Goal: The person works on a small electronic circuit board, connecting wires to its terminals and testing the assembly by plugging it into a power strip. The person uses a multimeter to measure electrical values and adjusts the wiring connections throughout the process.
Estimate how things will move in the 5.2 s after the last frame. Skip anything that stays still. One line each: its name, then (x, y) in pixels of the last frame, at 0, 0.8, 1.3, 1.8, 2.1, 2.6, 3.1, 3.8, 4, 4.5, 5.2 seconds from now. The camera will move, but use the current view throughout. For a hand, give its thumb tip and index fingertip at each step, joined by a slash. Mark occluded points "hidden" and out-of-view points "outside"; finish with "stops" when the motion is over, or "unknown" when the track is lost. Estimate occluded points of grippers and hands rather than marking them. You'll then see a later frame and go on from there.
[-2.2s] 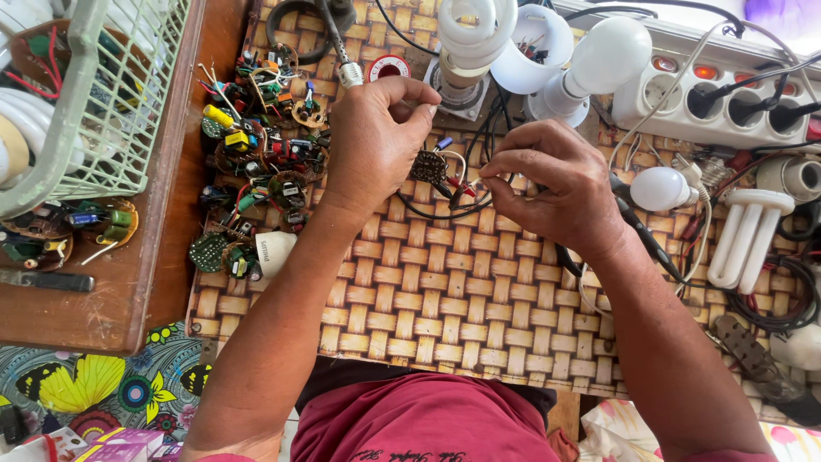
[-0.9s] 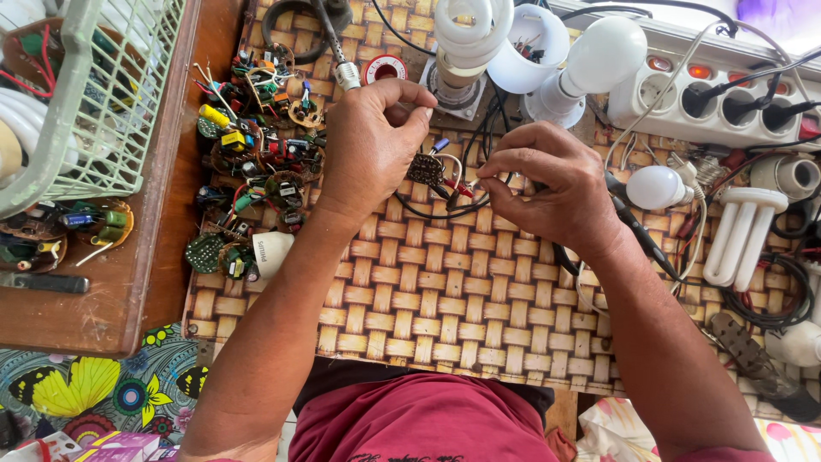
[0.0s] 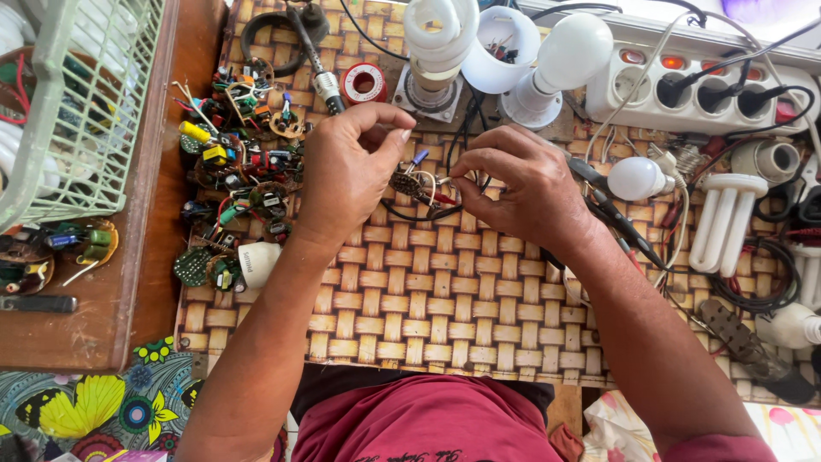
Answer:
small round circuit board with blue capacitor: (408, 185) (400, 171) (406, 175) (395, 187) (417, 202) hidden hidden hidden hidden hidden hidden
red alligator clip lead: (443, 198) (443, 198) (443, 198) (443, 198) (442, 207) (445, 208) (461, 210) stops
black alligator clip lead: (439, 213) (439, 213) (439, 213) (444, 216) (452, 228) (464, 246) (474, 262) stops
black test wire with white tip: (452, 178) (486, 190) hidden hidden hidden hidden (509, 201) stops
black power plug: (672, 89) (672, 89) (672, 89) (672, 89) (672, 89) (672, 89) (672, 89) (672, 89) (672, 89) (684, 85) (705, 75)
left hand: (402, 137)/(414, 125) (413, 145)/(423, 145) (408, 147)/(420, 148) (383, 152)/(401, 156) (406, 184)/(418, 180) (441, 197)/(447, 191) (463, 187)/(461, 184) (446, 230)/(479, 201) (487, 254)/(504, 225) (663, 164)/(661, 138) (630, 157)/(630, 139)
right hand: (456, 172)/(460, 174) (499, 194)/(495, 191) (452, 228)/(451, 227) (452, 215)/(462, 207) (457, 213)/(465, 204) (463, 214)/(468, 204) (761, 109)/(752, 104) (728, 118)/(726, 117) (731, 109)/(730, 106) (679, 76)/(693, 89) (693, 71)/(699, 75)

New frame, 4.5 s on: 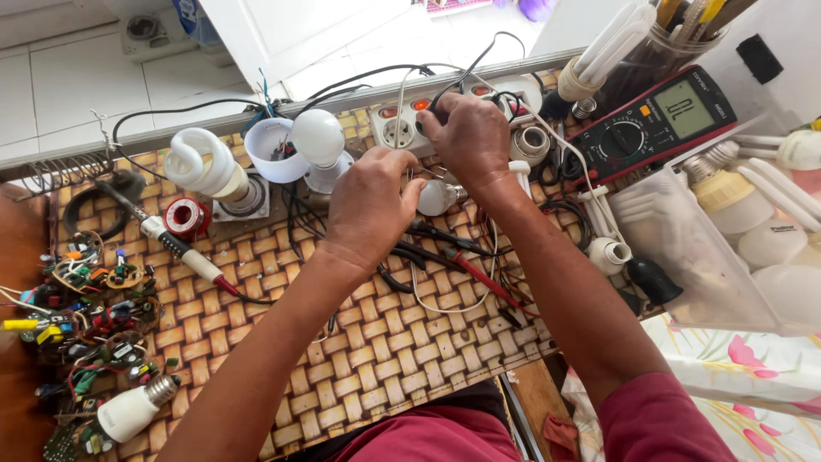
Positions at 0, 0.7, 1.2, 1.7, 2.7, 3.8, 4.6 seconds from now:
small round circuit board with blue capacitor: hidden hidden hidden hidden (261, 326) (252, 298) (261, 271)
black test wire with white tip: (345, 254) (345, 254) (345, 254) (345, 254) (345, 254) (315, 239) (297, 234)
black power plug: (434, 115) (435, 107) (430, 117) (427, 118) (403, 132) stops
left hand: (427, 183)/(414, 166) (407, 186)/(401, 173) (407, 181)/(398, 175) (380, 193)/(370, 185) (270, 366)/(264, 349) (218, 283)/(213, 280) (226, 236)/(219, 232)
right hand: (422, 112)/(440, 116) (423, 108)/(433, 107) (422, 102)/(442, 106) (416, 121)/(441, 127) (363, 250)/(360, 247) (300, 243)/(293, 239) (284, 234)/(283, 237)

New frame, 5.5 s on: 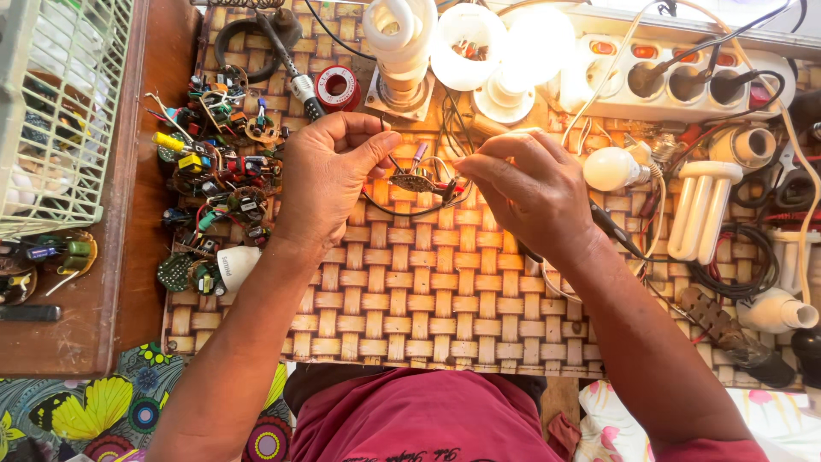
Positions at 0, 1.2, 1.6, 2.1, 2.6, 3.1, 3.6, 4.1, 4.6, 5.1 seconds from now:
small round circuit board with blue capacitor: (413, 182) (424, 202) (422, 205) (422, 206) (423, 210) (420, 211) (419, 214) (403, 209) (394, 213) (382, 219)
black test wire with white tip: (459, 159) (449, 163) (450, 164) (449, 163) (448, 166) (449, 170) (444, 179) (458, 169) (472, 199) (486, 204)
left hand: (398, 132)/(385, 127) (435, 164)/(434, 154) (434, 167)/(435, 156) (435, 169)/(436, 159) (436, 174)/(437, 163) (434, 178)/(435, 167) (428, 190)/(429, 180) (406, 187)/(407, 177) (382, 206)/(386, 202) (343, 246)/(366, 222)
right hand: (469, 161)/(466, 166) (454, 159)/(456, 157) (453, 160)/(456, 160) (453, 162)/(456, 159) (454, 162)/(455, 158) (451, 163)/(454, 162) (451, 173)/(451, 173) (467, 165)/(470, 164) (474, 202)/(476, 200) (507, 201)/(495, 205)

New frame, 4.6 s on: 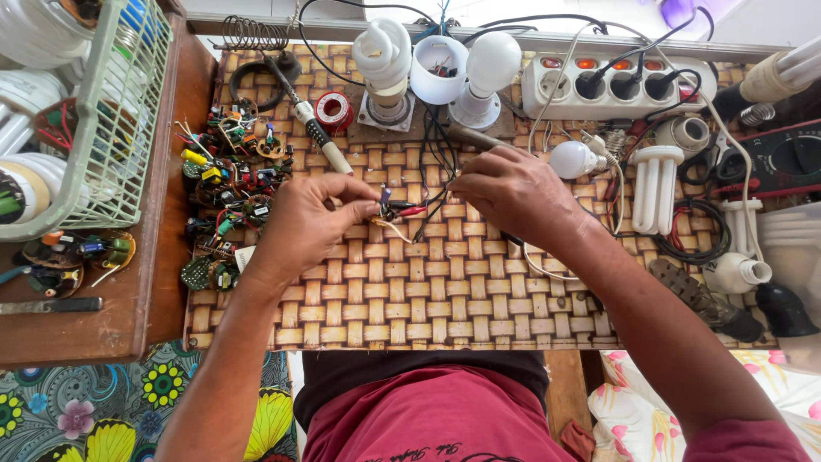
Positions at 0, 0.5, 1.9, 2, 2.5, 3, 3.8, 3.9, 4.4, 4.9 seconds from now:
small round circuit board with blue capacitor: (386, 209) (377, 215) (377, 215) (377, 215) (377, 215) (371, 218) (383, 223) (380, 223) (374, 220) (354, 222)
black power plug: (590, 83) (590, 83) (604, 88) (610, 103) (604, 126) stops
left hand: (375, 198)/(379, 194) (344, 234)/(362, 212) (589, 115)/(584, 110) (577, 117)/(573, 108) (351, 216)/(351, 206) (342, 236)/(344, 217) (371, 208)/(394, 200) (367, 210)/(389, 200) (359, 213)/(382, 201) (333, 220)/(353, 189)
right hand: (453, 190)/(455, 190) (480, 187)/(472, 193) (622, 75)/(619, 67) (631, 85)/(626, 79) (457, 204)/(446, 198) (399, 211)/(401, 203) (413, 196)/(408, 191) (417, 191)/(411, 186) (407, 202)/(405, 200) (430, 216)/(405, 198)

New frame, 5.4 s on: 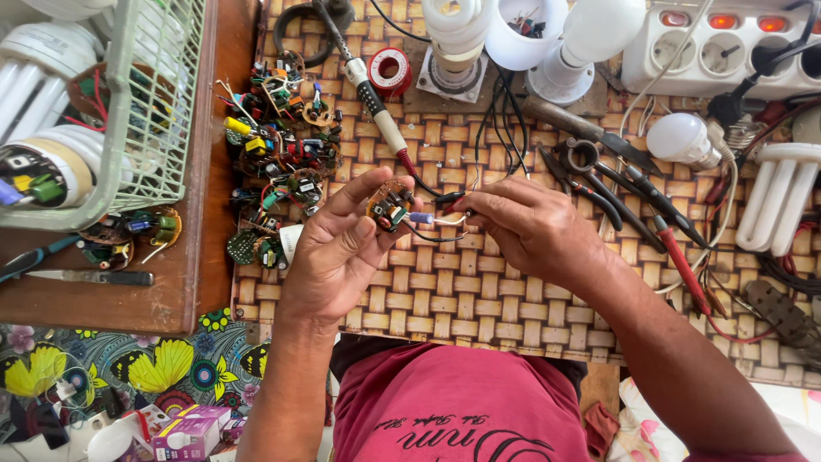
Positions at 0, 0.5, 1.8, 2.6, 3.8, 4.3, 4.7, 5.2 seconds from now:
small round circuit board with blue capacitor: (390, 207) (365, 198) (594, 233) (674, 232) (690, 236) (689, 237) (685, 235) (678, 231)
black alligator clip lead: (470, 216) (461, 215) hidden (458, 230) stops
red and black multimeter probes: (681, 264) (681, 264) (684, 256) (683, 234) outside outside outside outside
left hand: (370, 223)/(385, 174) (347, 217)/(355, 163) (588, 223)/(601, 199) (675, 223)/(682, 214) (689, 224)/(694, 217) (688, 227)/(692, 222) (684, 226)/(688, 221) (674, 216)/(673, 218)
right hand: (467, 220)/(459, 208) (464, 218)/(458, 207) (730, 286)/(743, 279) (731, 275)/(750, 255) outside outside outside outside

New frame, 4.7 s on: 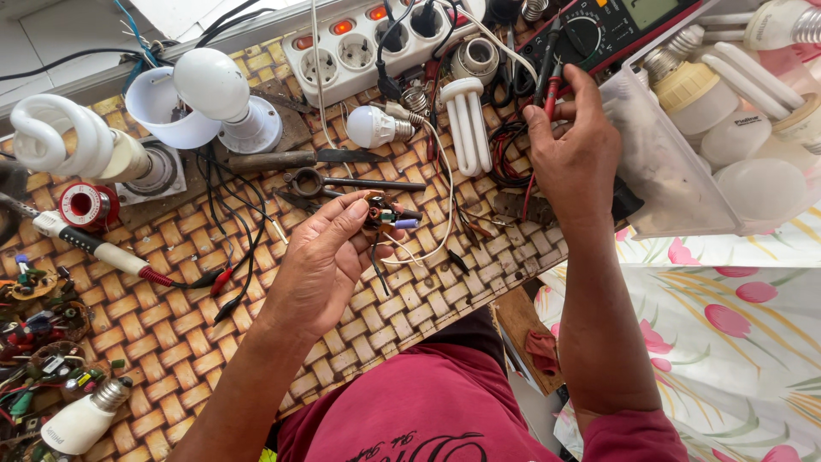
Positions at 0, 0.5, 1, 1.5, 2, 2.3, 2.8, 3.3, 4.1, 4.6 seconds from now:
small round circuit board with blue capacitor: (378, 213) (376, 211) (388, 215) (391, 214) (393, 219) (392, 224) (401, 235) (392, 231) stops
red and black multimeter probes: (550, 82) (525, 130) stops
thin red and black wire pair with metal tips: (475, 227) (475, 227) (475, 227) (475, 227) (462, 229) (458, 232) (454, 232) (441, 211) (405, 216) (407, 220)
left hand: (364, 210)/(376, 201) (358, 205)/(368, 203) (370, 210)/(384, 207) (373, 205)/(386, 203) (376, 209)/(386, 217) (371, 213)/(386, 222) (385, 226)/(399, 233) (376, 221)/(395, 225) (375, 220)/(392, 216) (374, 222)/(386, 216)
right hand: (533, 107)/(567, 68) (529, 125)/(558, 101) (450, 245)/(445, 237) (412, 263)/(403, 249) (456, 248)/(469, 225) (466, 248)/(470, 224) (467, 248)/(466, 235) (460, 217)/(461, 206) (419, 226)/(422, 216) (416, 233)/(416, 226)

